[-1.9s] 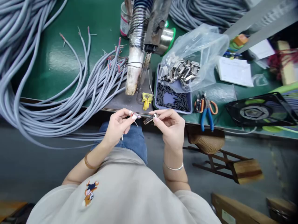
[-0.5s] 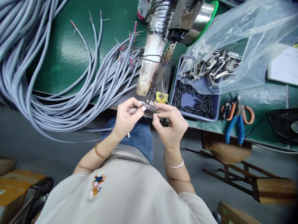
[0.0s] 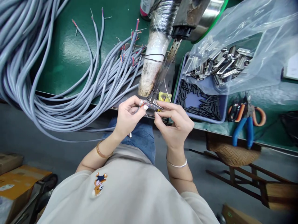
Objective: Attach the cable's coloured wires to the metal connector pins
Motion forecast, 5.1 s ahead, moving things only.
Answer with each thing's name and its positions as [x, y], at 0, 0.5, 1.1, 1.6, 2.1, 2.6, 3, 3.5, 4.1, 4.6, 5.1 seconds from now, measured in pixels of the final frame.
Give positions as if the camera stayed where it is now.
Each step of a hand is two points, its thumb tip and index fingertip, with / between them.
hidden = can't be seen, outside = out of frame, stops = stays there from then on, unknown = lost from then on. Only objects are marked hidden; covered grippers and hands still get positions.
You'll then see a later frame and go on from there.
metal D-sub connector: [153, 105] [153, 106] [153, 105] [153, 104] [153, 106] [153, 106] [154, 104] [151, 106] [152, 103] [152, 107] [154, 120]
grey cable with coloured wires: [138, 110] [138, 110] [138, 111] [137, 110] [137, 112] [137, 114] [137, 111] [137, 114] [137, 112] [138, 115] [139, 121]
thin solder wire: [165, 85] [166, 85] [165, 85] [165, 87] [163, 89] [163, 90] [163, 90] [166, 88] [164, 91] [165, 88] [169, 97]
left hand: [153, 107]/[143, 109] [151, 109]/[143, 111] [151, 108]/[143, 110] [149, 107]/[144, 109] [148, 109]/[145, 111] [149, 110]/[144, 113] [148, 108]/[145, 109] [153, 111]/[144, 111] [147, 108]/[145, 109] [149, 112]/[145, 114] [149, 124]/[148, 119]
right hand: [156, 112]/[155, 116] [156, 114]/[156, 119] [156, 112]/[156, 117] [155, 111]/[155, 115] [153, 113]/[153, 115] [154, 112]/[156, 116] [153, 109]/[154, 113] [155, 110]/[155, 115] [152, 108]/[153, 113] [153, 112]/[154, 118] [173, 120]/[169, 115]

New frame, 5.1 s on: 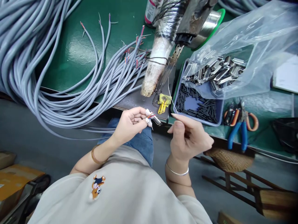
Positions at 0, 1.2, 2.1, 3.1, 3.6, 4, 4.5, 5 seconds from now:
grey cable with coloured wires: [141, 120] [138, 123] [139, 124] stops
thin solder wire: [171, 96] [170, 102] [166, 101] [167, 102] [169, 102] [169, 106] [167, 103] [167, 103]
left hand: [151, 123]/[149, 118] [150, 123]/[150, 117] [151, 124]/[151, 118] [151, 123]/[153, 117] [154, 124]/[152, 116] [152, 124]/[153, 116] [151, 125]/[154, 116] [153, 126]/[156, 119]
right hand: [174, 119]/[170, 114] [159, 128]/[154, 127] [156, 123]/[155, 126] [155, 122]/[153, 124] [156, 124]/[156, 121] [150, 128]/[147, 128] [155, 124]/[155, 126] [157, 124]/[156, 128]

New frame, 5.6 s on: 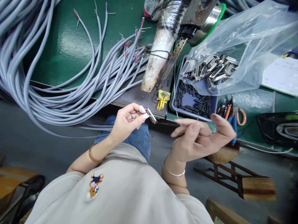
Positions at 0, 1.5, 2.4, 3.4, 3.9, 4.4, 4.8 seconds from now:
metal D-sub connector: [151, 115] [154, 98] [153, 99] [154, 97] [153, 101] [156, 104] [153, 103]
grey cable with coloured wires: [139, 117] [141, 105] [140, 105] [142, 105] [141, 108] [141, 110] [142, 111]
thin solder wire: [176, 100] [166, 86] [167, 85] [168, 84] [168, 87] [170, 86] [171, 85]
left hand: [153, 115]/[142, 115] [154, 102]/[147, 103] [152, 104]/[145, 103] [156, 101]/[147, 103] [156, 107]/[145, 107] [156, 110]/[144, 109] [156, 111]/[145, 109]
right hand: [192, 123]/[199, 121] [156, 105]/[158, 108] [157, 105]/[159, 110] [158, 104]/[157, 107] [157, 107]/[157, 111] unknown

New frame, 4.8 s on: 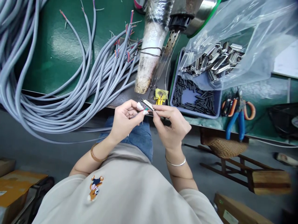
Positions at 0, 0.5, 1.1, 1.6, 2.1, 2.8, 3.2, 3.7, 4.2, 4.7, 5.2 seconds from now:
metal D-sub connector: [148, 105] [146, 100] [148, 99] [147, 101] [146, 98] [151, 106] [156, 119] [150, 118] [145, 111] [145, 119] [145, 110]
grey cable with coloured wires: [137, 114] [135, 109] [135, 107] [136, 109] [135, 108] [137, 112] [138, 121] [135, 122] [132, 125] [131, 128] [134, 117]
thin solder wire: [166, 84] [166, 82] [166, 81] [163, 83] [162, 83] [159, 91] [162, 91] [173, 99] [161, 92] [164, 92] [164, 90]
left hand: [152, 114]/[140, 111] [147, 105]/[138, 105] [152, 101]/[140, 104] [152, 105]/[139, 106] [152, 102]/[139, 104] [156, 110]/[140, 110] [153, 123]/[143, 118] [150, 122]/[141, 121] [136, 121]/[134, 117] [137, 125]/[133, 124] [149, 115]/[139, 116]
right hand: [154, 113]/[154, 116] [152, 107]/[153, 111] [154, 106]/[153, 110] [152, 109]/[152, 114] [152, 106]/[151, 110] [159, 116]/[160, 118] [158, 114]/[161, 118] [176, 118]/[176, 114] [161, 117]/[162, 117] [163, 121]/[166, 120] [151, 116]/[151, 119]

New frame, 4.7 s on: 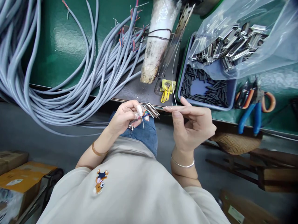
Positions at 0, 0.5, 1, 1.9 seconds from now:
metal D-sub connector: [152, 110] [152, 101] [155, 92] [155, 91]
grey cable with coloured wires: [137, 119] [140, 109] [141, 102] [142, 102]
thin solder wire: [173, 81] [172, 79] [172, 72] [170, 70]
left hand: [143, 116]/[139, 115] [155, 106]/[144, 107] [152, 97]/[148, 100] [149, 97]/[152, 102]
right hand: [171, 112]/[174, 111] [157, 108]/[157, 111] [160, 101]/[162, 107] [159, 98]/[161, 104]

